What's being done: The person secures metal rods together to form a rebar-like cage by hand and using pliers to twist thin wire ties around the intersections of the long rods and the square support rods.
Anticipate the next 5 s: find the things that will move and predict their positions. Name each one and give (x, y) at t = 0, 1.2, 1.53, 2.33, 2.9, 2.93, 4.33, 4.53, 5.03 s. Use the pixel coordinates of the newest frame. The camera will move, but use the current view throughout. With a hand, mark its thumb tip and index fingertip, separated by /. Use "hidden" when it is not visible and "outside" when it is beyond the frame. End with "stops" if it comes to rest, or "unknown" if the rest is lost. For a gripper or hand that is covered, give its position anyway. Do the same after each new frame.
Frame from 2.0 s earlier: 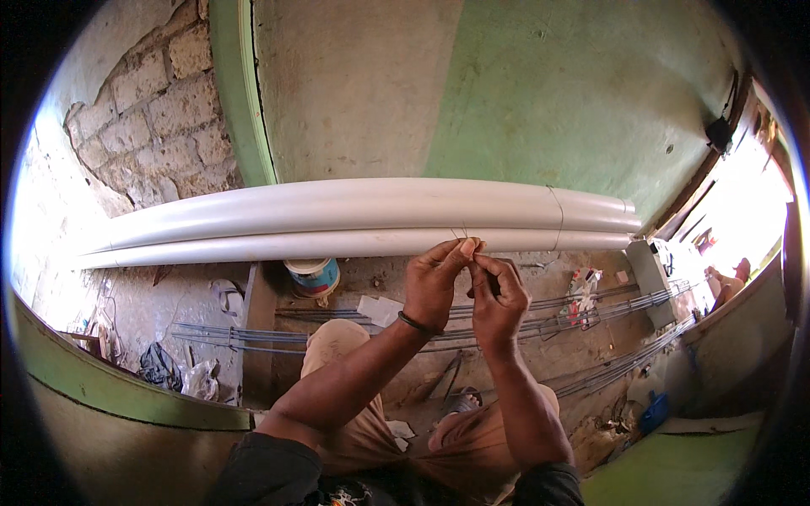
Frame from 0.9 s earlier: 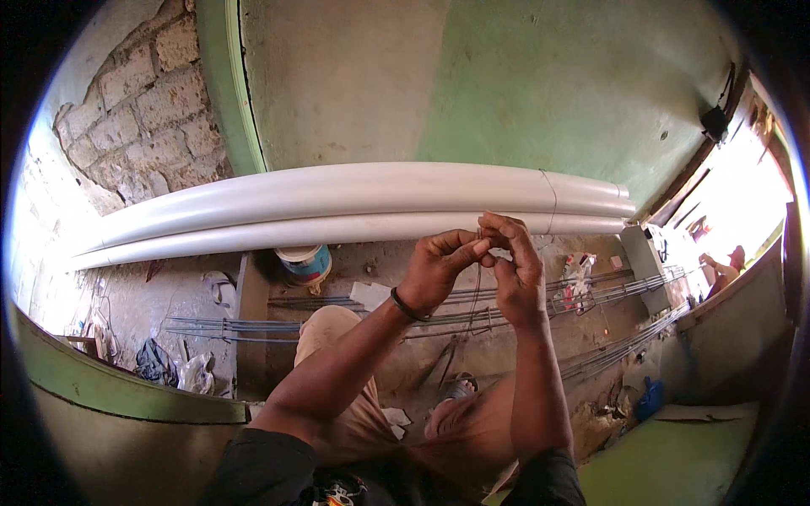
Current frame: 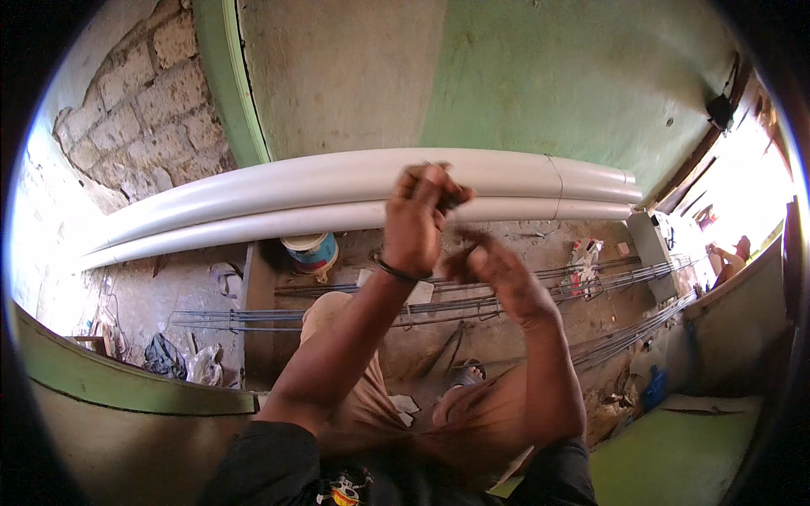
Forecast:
thin metal tie wire: (447, 238) (362, 265) (283, 230) (306, 209) (308, 186) (308, 180) hidden (387, 260) (325, 331)
left hand: (433, 175)/(443, 178) (245, 182)/(265, 182) (125, 89)/(128, 88) (209, 131)/(210, 132) (209, 113)/(211, 116) (202, 116)/(204, 120) (182, 186)/(186, 181) (195, 236)/(202, 233) (256, 357)/(260, 359)
right hand: (474, 253)/(465, 236) (495, 309)/(461, 300) (418, 354)/(401, 345) (555, 411)/(546, 404) (604, 311)/(602, 310) (607, 311)/(604, 310) (614, 329)/(603, 321) (595, 264)/(593, 265) (562, 248)/(563, 254)

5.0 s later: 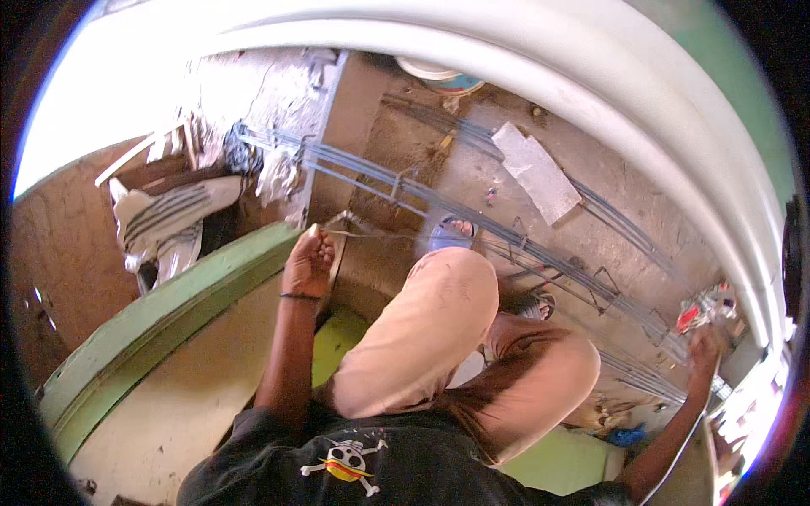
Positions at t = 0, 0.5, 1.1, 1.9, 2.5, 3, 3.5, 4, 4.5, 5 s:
thin metal tie wire: (399, 238) hidden hidden (488, 351) (523, 339) (510, 322) (498, 306) (486, 290) (479, 282) (486, 307)
left hand: (311, 230)/(317, 226) (405, 212)/(404, 217) (421, 214)/(415, 211) (446, 278)/(450, 280) (474, 289)/(479, 293) (472, 260)/(480, 263) (475, 260)/(481, 265) (471, 244)/(476, 248) (461, 239)/(469, 240) (461, 271)/(468, 273)
right hand: (702, 333)/(697, 333) (633, 428)/(629, 434) (601, 409)/(600, 414) (565, 467)/(555, 465) (619, 411)/(608, 409) (545, 453)/(540, 449) (523, 463)/(521, 450) (512, 500)/(501, 495) (538, 462)/(531, 462) (560, 425)/(554, 421)

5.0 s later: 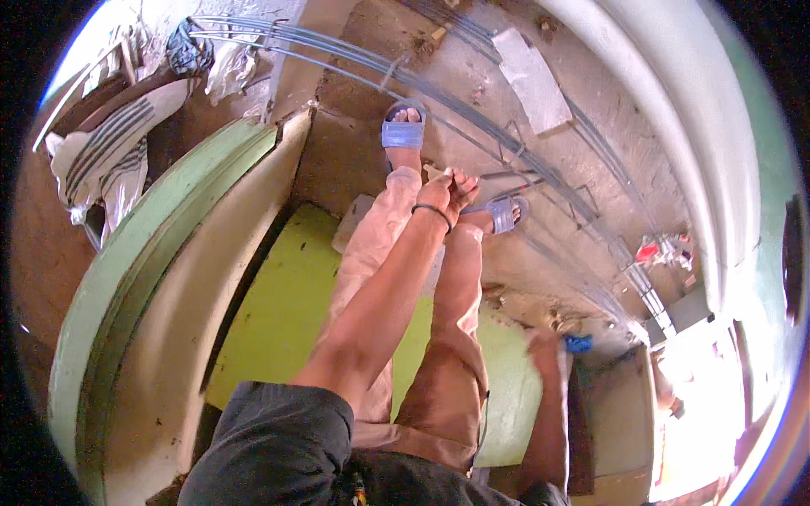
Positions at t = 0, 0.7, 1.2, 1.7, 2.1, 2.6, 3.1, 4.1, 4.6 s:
thin metal tie wire: (469, 206) (485, 255) hidden hidden hidden hidden hidden hidden hidden
left hand: (445, 168)/(453, 171) (475, 177)/(480, 180) (460, 187)/(466, 194) (461, 203)/(469, 207) (508, 196)/(515, 203) (502, 186)/(509, 192) (493, 186)/(505, 191) (472, 182)/(478, 185) (466, 185)/(470, 190)
right hand: (540, 332)/(534, 327) (503, 389)/(490, 389) (572, 415)/(564, 423) (627, 411)/(623, 408) (615, 386)/(603, 387) (552, 398)/(544, 397) (538, 411)/(530, 407) (653, 330)/(651, 326) (659, 299)/(653, 284)

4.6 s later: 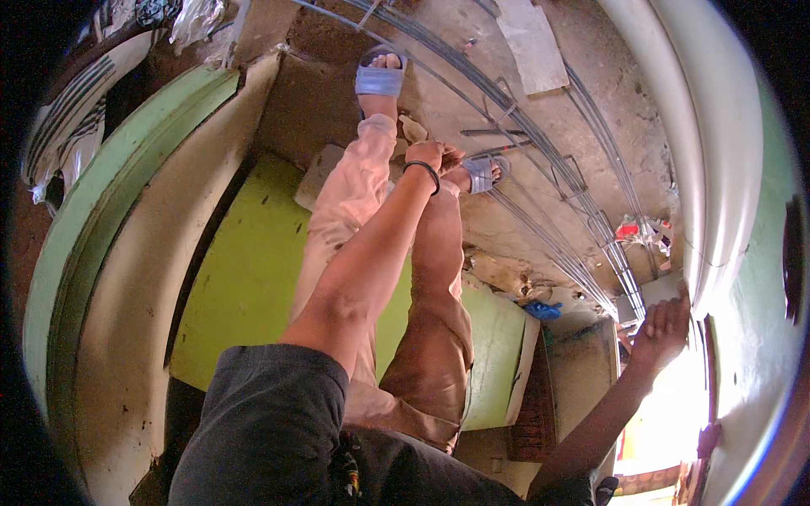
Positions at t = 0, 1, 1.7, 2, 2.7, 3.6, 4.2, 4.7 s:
thin metal tie wire: hidden hidden hidden (505, 295) (510, 344) (565, 293) (517, 326) (467, 345)
left hand: (445, 140)/(449, 145) (454, 108)/(457, 114) (439, 168)/(447, 166) (471, 169)/(482, 179) (492, 216)/(498, 236) (497, 200)/(509, 208) (495, 203)/(503, 212) (439, 266)/(438, 291)
right hand: (649, 289)/(643, 271) (577, 389)/(564, 381) (613, 366)/(604, 368) (517, 365)/(509, 366) (519, 432)/(503, 425) (556, 351)/(562, 341) (515, 388)/(519, 369) (498, 364)/(499, 356)

